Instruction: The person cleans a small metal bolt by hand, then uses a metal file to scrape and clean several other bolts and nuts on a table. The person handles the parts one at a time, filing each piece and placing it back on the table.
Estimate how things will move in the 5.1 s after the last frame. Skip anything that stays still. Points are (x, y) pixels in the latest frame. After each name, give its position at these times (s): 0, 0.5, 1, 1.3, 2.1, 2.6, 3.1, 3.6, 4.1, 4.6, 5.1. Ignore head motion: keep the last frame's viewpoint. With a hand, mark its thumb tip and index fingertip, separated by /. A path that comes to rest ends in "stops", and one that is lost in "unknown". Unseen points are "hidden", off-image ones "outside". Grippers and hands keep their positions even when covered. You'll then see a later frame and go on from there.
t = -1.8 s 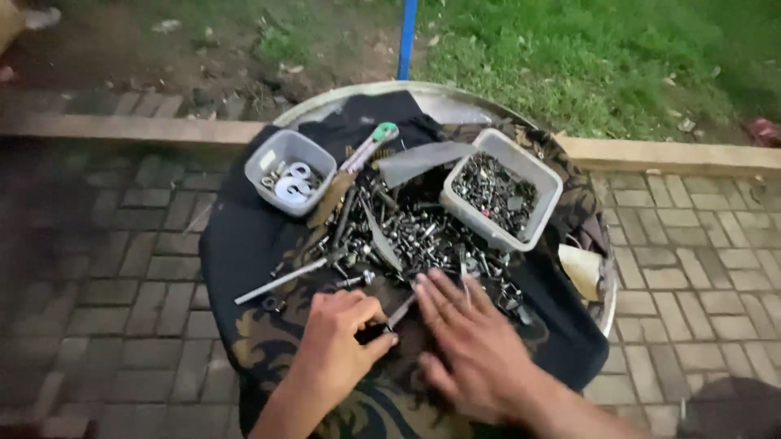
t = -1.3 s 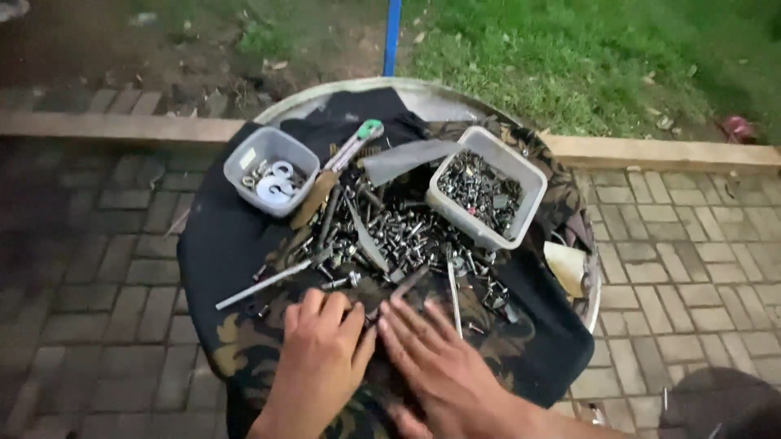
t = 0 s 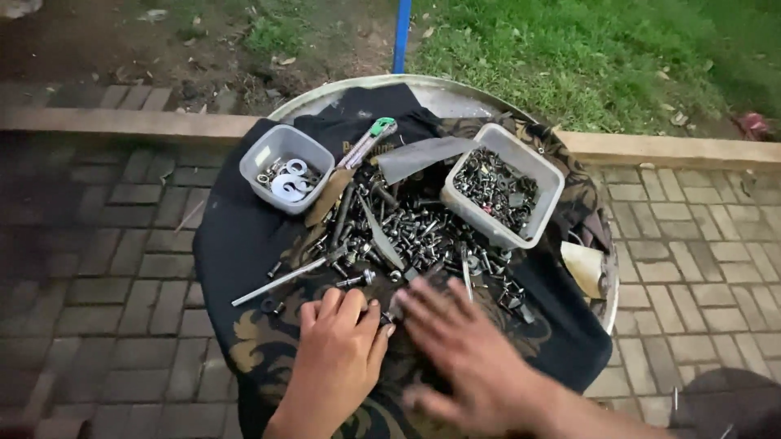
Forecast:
long metal bolt: (395, 310) (399, 315) (415, 299) (398, 316) (413, 302) (399, 318) (410, 310) (410, 307) (406, 299) (407, 306) (406, 307)
left hand: (388, 330)/(377, 308) (391, 339)/(382, 328) (389, 338)/(382, 329) (391, 340)/(382, 330) (384, 342)/(381, 334) (391, 340)/(381, 332) (393, 341)/(384, 329) (397, 338)/(384, 324) (379, 330)/(377, 322) (387, 335)/(384, 321) (386, 339)/(383, 323)
right hand: (398, 394)/(393, 311) (400, 408)/(409, 294) (415, 376)/(393, 328) (403, 413)/(410, 294) outside/(395, 336) (408, 417)/(413, 301) (427, 325)/(425, 291) (438, 288)/(432, 277) (455, 282)/(441, 264) (435, 299)/(439, 289) (426, 299)/(421, 297)

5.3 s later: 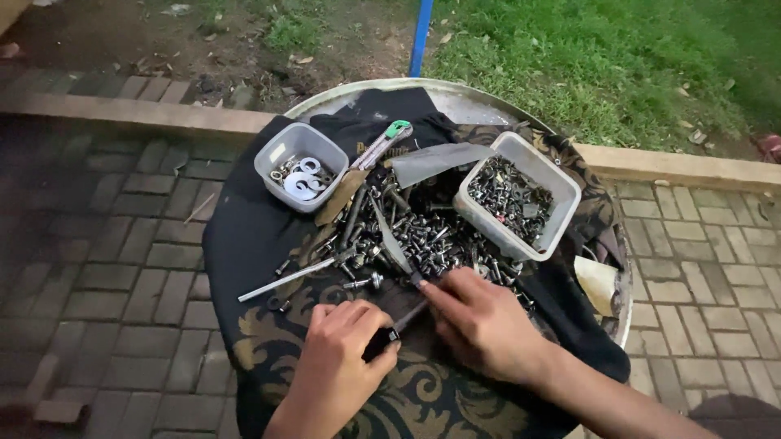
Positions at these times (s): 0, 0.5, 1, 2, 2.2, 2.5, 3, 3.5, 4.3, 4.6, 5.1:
long metal bolt: (412, 315) (408, 318) (408, 310) (399, 351) (395, 335) (385, 313) (378, 330) (378, 327) (380, 312) (380, 310) (375, 318)
small gray sandpaper piece: (419, 280) (422, 286) (426, 285) (389, 294) (376, 265) (398, 248) hidden hidden hidden (434, 290) (434, 290)
left hand: (394, 344)/(388, 332) (399, 341)/(389, 334) (396, 332)/(377, 339) (393, 381)/(368, 373) (386, 372)/(359, 370) (378, 356)/(351, 362) (381, 359)/(362, 354) (381, 358)/(357, 357) (377, 350)/(355, 352) (372, 348)/(354, 349) (376, 346)/(356, 345)
right hand: (438, 316)/(423, 284) (439, 306)/(421, 290) (437, 303)/(426, 281) (397, 295)/(369, 289) (383, 262)/(366, 270) (404, 256)/(414, 269) (400, 319)/(385, 297) (403, 332)/(379, 301) (402, 321)/(391, 301) (398, 339)/(379, 318) (392, 360)/(373, 298)

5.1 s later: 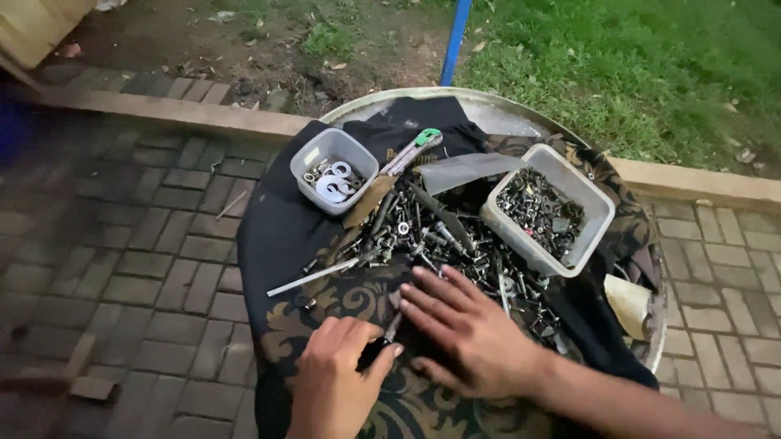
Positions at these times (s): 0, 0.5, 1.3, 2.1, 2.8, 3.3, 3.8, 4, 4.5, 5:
right hand: (412, 364)/(397, 301) (432, 373)/(403, 306) (431, 411)/(390, 344) (434, 371)/(403, 309) (445, 377)/(436, 356) (434, 372)/(438, 352) (424, 364)/(453, 360) (435, 379)/(396, 295) (428, 364)/(444, 362) (423, 370)/(450, 361)

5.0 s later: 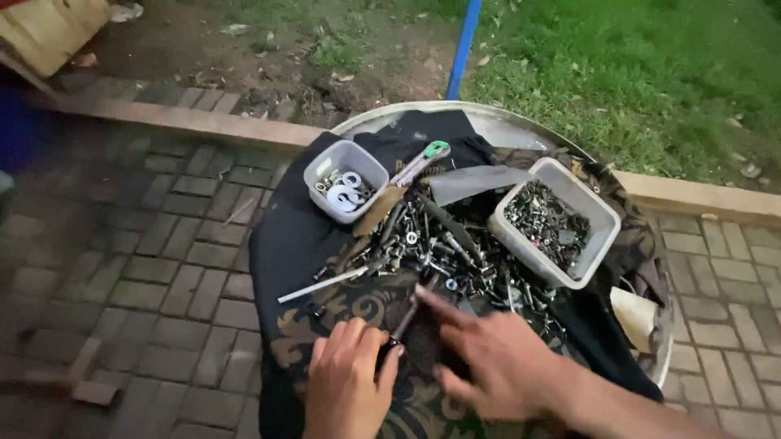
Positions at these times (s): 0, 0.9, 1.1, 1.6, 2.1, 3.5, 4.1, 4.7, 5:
long metal bolt: (409, 317) (418, 309) (417, 316) (420, 325) (421, 317) (420, 335) (415, 343) (426, 319) (417, 329)
left hand: (399, 350)/(382, 356) (404, 360)/(388, 350) (413, 354)/(393, 350) (411, 365)/(405, 351) (410, 354)/(392, 315) (405, 367)/(395, 360) (405, 370)/(395, 363) (393, 364)/(388, 351) (395, 365)/(387, 351)
right hand: (431, 375)/(457, 367) (434, 416)/(472, 394) (430, 394)/(462, 371) (449, 338)/(435, 325) (482, 292)/(458, 282) (430, 332)/(424, 319) (426, 361)/(411, 335) (427, 345)/(429, 342) (442, 339)/(445, 333)

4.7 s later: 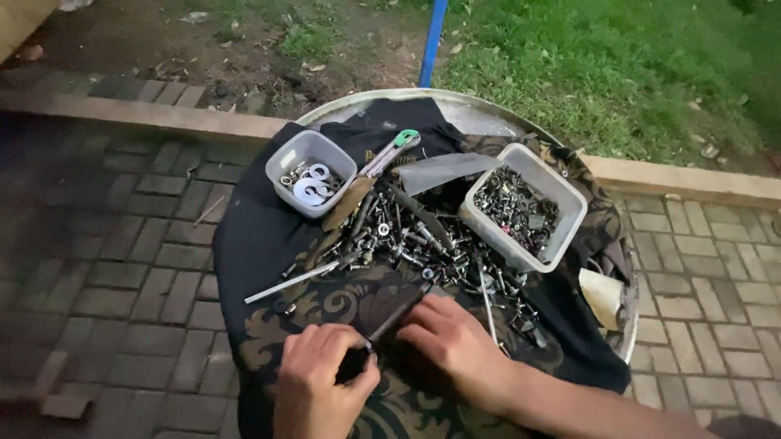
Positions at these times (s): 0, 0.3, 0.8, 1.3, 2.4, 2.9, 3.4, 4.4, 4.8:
long metal bolt: (398, 315) (389, 325) (389, 323) (395, 319) (395, 319) (387, 326) (391, 333) (397, 331) (397, 328)
left hand: (368, 361)/(362, 348) (370, 362)/(362, 349) (371, 358)/(358, 347) (393, 372)/(389, 338) (401, 389)/(388, 383) (380, 356)/(362, 338) (380, 370)/(376, 348) (382, 364)/(378, 356) (380, 360)/(376, 356)
right hand: (400, 341)/(402, 338) (415, 334)/(418, 328) (418, 322)/(414, 306) (399, 366)/(414, 346) (396, 390)/(406, 378) (416, 317)/(412, 315) (404, 322)/(404, 312) (427, 282)/(423, 280) (436, 305)/(422, 303)

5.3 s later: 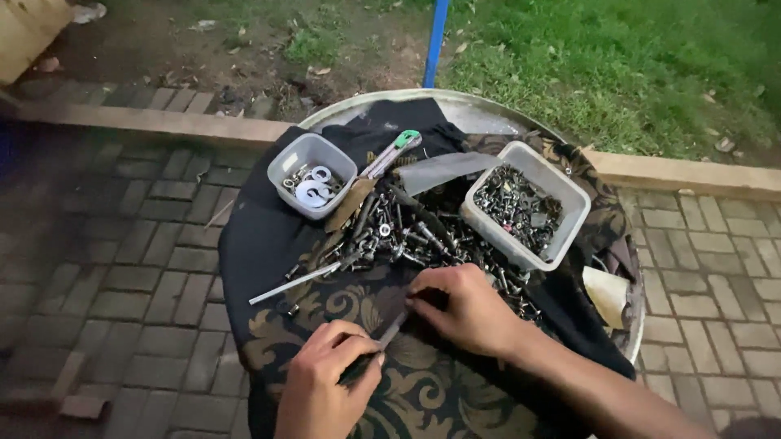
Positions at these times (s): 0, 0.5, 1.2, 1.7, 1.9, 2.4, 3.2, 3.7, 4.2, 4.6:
left hand: (379, 355)/(376, 355) (378, 354)/(376, 353) (375, 357)/(370, 334) (375, 356)/(371, 342) (376, 355)/(370, 345) (381, 360)/(373, 344) (383, 363)/(378, 352) (382, 361)/(372, 346) (381, 363)/(373, 342) (388, 368)/(377, 353)
right hand: (409, 302)/(407, 299) (408, 323)/(405, 323) (385, 344)/(391, 350) (388, 345)/(388, 349) (418, 311)/(403, 312) (408, 304)/(411, 301) (406, 306)/(407, 302) (384, 338)/(394, 346) (393, 343)/(388, 347) (411, 310)/(408, 311)

